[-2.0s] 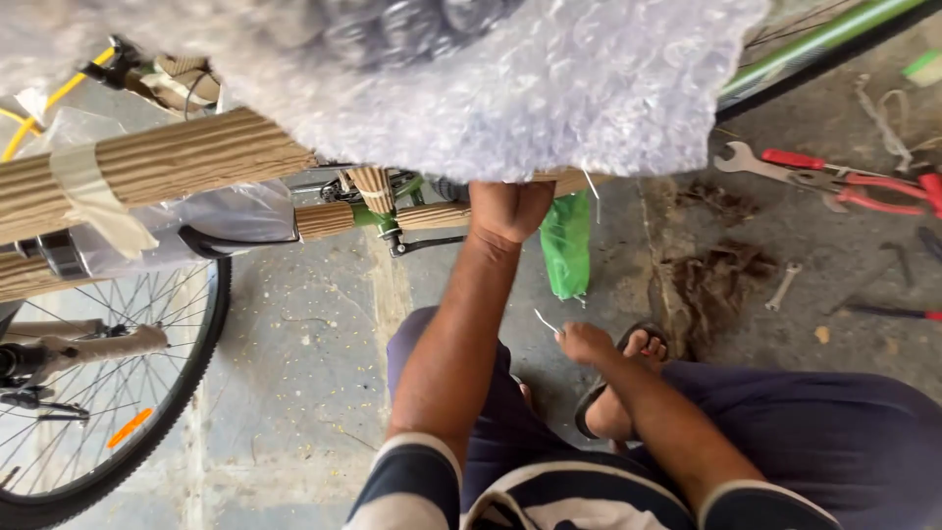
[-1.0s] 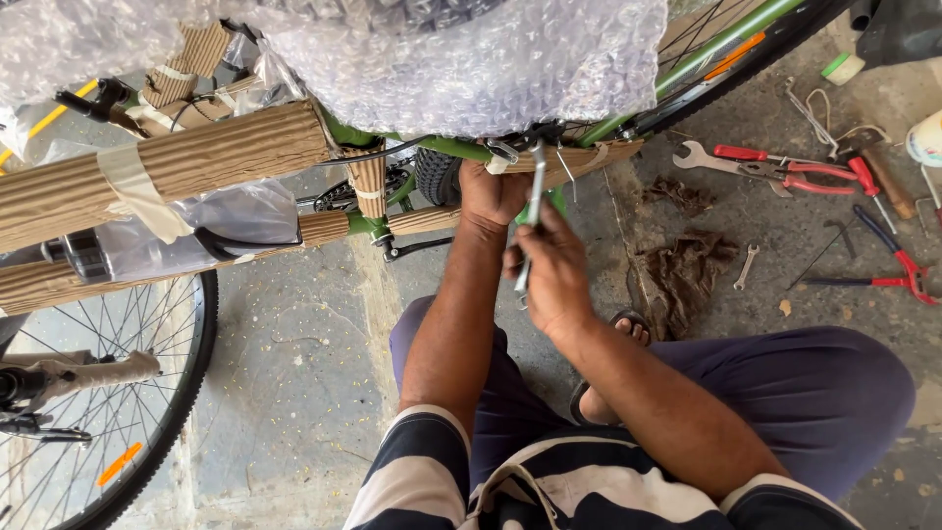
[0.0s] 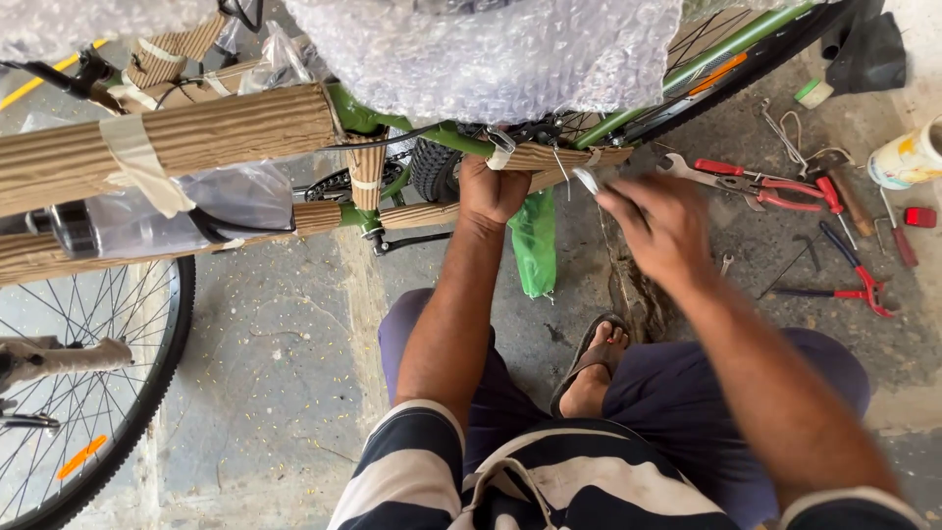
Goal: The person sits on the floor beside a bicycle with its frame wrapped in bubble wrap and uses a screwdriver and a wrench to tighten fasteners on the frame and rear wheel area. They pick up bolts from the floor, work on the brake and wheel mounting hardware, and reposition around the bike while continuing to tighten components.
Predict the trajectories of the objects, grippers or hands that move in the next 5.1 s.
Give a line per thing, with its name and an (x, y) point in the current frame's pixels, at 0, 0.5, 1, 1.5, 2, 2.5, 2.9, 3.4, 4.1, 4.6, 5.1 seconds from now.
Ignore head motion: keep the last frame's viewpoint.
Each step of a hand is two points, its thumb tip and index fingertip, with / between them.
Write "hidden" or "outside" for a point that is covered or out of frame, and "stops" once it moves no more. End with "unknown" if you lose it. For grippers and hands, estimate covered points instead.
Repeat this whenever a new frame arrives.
silver offset ring wrench: (636, 202) (632, 123) (629, 121) (629, 117) (614, 105) (621, 100) (620, 111) (620, 122) (626, 98) (625, 102) (628, 115)
right hand: (602, 197)/(613, 187) (563, 158)/(568, 146) (542, 155)/(562, 135) (541, 156)/(563, 141) (558, 151)/(570, 142) (552, 149)/(570, 150) (563, 149)/(581, 145) (535, 144)/(562, 138) (547, 146)/(582, 143) (544, 155)/(567, 148) (542, 148)/(562, 142)

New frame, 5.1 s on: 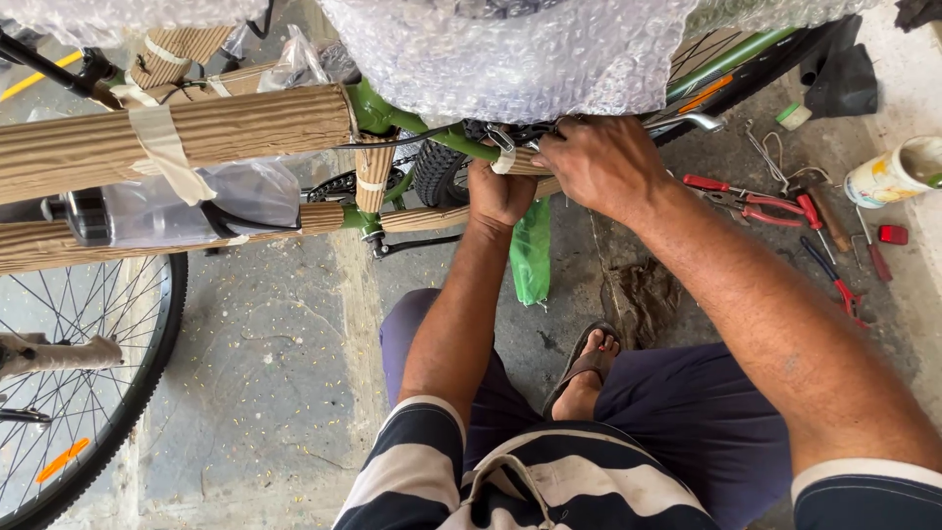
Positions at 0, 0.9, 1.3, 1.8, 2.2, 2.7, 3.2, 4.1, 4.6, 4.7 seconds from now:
right hand: (543, 156)/(563, 152) (550, 161)/(562, 153) (563, 159)/(572, 147) (545, 166)/(560, 163) (554, 167)/(558, 141) (532, 156)/(550, 156) (542, 157)/(569, 168) stops

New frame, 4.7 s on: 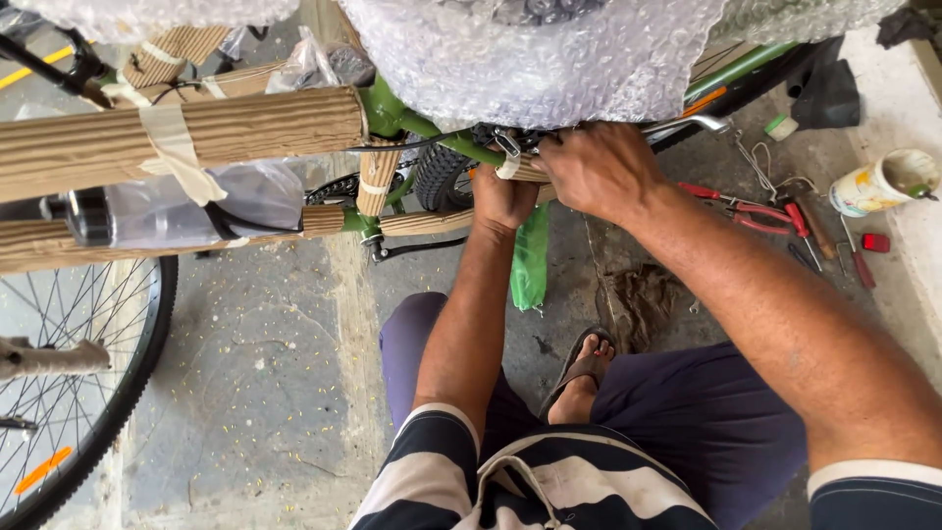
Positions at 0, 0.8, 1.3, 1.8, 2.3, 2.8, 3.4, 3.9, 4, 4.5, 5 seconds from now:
silver offset ring wrench: (633, 135) (633, 128) (627, 134) (631, 135) (628, 138) (628, 113) (620, 279) (599, 287) (596, 285) (585, 286) (607, 267)
left hand: (498, 135)/(521, 133) (489, 132)/(516, 128) (496, 146)/(508, 141) (502, 147)/(524, 149) (499, 142)/(515, 143) (500, 135)/(522, 135) (515, 166)/(494, 157) (493, 176)/(482, 181) (495, 182)/(485, 173) (500, 176)/(499, 158) (492, 179)/(491, 181)
right hand: (544, 159)/(571, 159) (559, 160)/(553, 136) (546, 156)/(564, 154) (539, 160)/(574, 159) (536, 154)/(559, 157) (559, 156)/(565, 150) (562, 281)/(575, 281) (546, 302)/(556, 300) (544, 300)/(556, 299) (539, 300)/(552, 299) (573, 266)/(570, 263)

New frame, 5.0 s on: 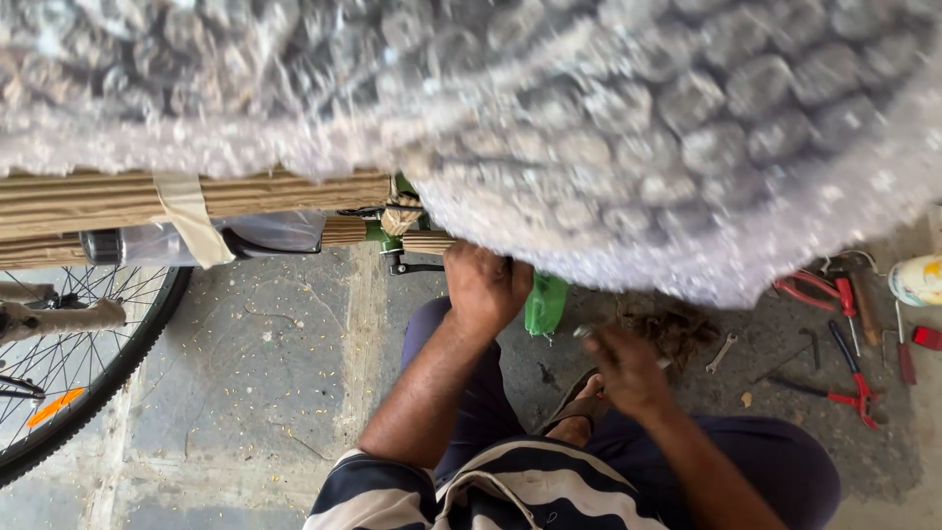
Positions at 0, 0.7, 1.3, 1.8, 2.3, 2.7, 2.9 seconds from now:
silver offset ring wrench: (624, 349) (684, 211) (691, 231) (683, 317) (597, 370) (604, 361) (604, 361)
left hand: (517, 252)/(515, 256) (499, 241)/(490, 244) (532, 204)/(553, 192) (499, 241)/(503, 231) (512, 248)/(494, 188) (506, 246)/(494, 199) (495, 237)/(476, 204)
right hand: (587, 343)/(585, 335) (590, 236)/(608, 234) (586, 233)/(594, 230) (574, 332)/(599, 326) (551, 378)/(559, 382) (539, 386)/(549, 361) (752, 444)/(763, 418)

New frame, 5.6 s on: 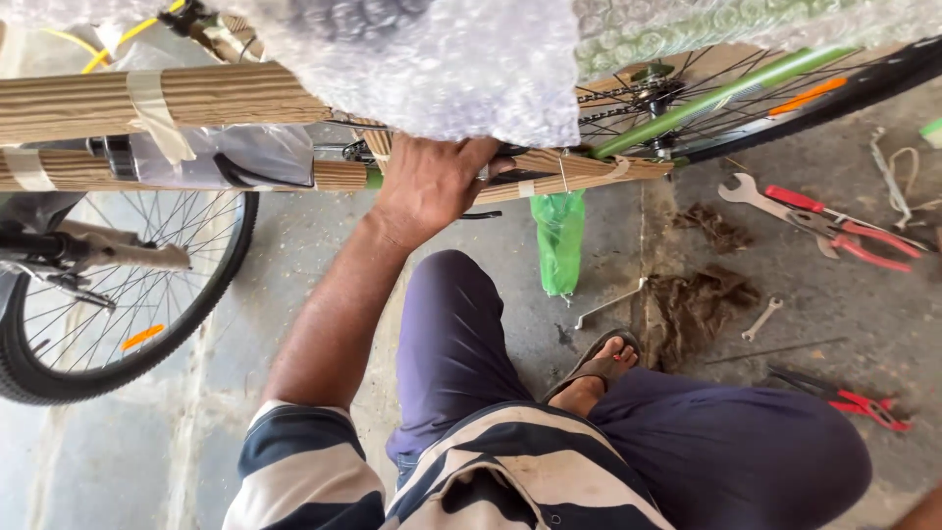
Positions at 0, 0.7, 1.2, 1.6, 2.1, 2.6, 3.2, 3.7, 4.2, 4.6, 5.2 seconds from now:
silver offset ring wrench: (611, 303) (611, 303) (611, 303) (611, 303) (611, 303) (611, 303) (600, 313) (646, 150) (634, 129) (643, 146) (630, 123)
short red-handled screwdriver: hidden (567, 218) (538, 199) (533, 196) (545, 206) (542, 356) (527, 316) stops
left hand: (496, 166)/(492, 149) (503, 172)/(511, 142) (497, 175)/(513, 142) (497, 173)/(511, 152) (499, 172)/(509, 143) (444, 162)/(464, 148) (495, 174)/(505, 142) (484, 157)/(501, 131) (495, 158)/(499, 133) (496, 149)/(500, 134) (499, 150)/(500, 119)

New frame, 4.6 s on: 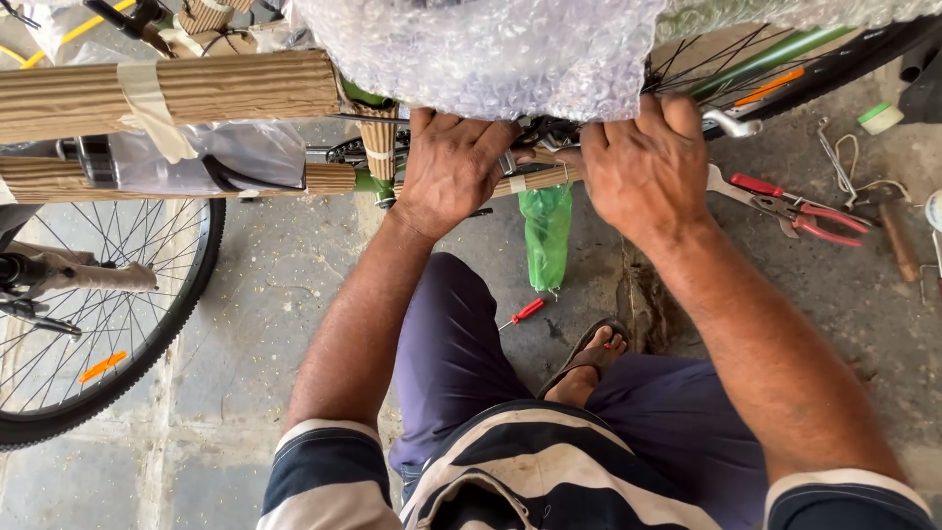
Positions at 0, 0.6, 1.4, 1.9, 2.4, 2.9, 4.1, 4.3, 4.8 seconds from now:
silver offset ring wrench: (655, 135) (651, 114) (540, 221) (513, 178) (502, 168) (504, 182) (606, 274) stops
short red-handled screwdriver: (524, 312) (524, 312) (524, 312) (524, 312) (524, 312) (524, 312) (524, 312) (513, 319) (587, 251)
left hand: (507, 144)/(512, 129) (510, 144)/(511, 115) (505, 138)/(505, 114) (498, 147)/(503, 125) (500, 157)/(504, 130) (495, 166)/(486, 160) (456, 194)/(456, 160) (498, 194)/(472, 153) (535, 221)/(525, 206)
right hand: (580, 138)/(616, 149) (564, 171)/(617, 144) (549, 223)/(541, 242) (549, 175)/(526, 189) (541, 169)/(519, 174) (540, 169)/(517, 192) (554, 340)/(550, 333) (509, 320)/(513, 311) (579, 273)/(585, 258)

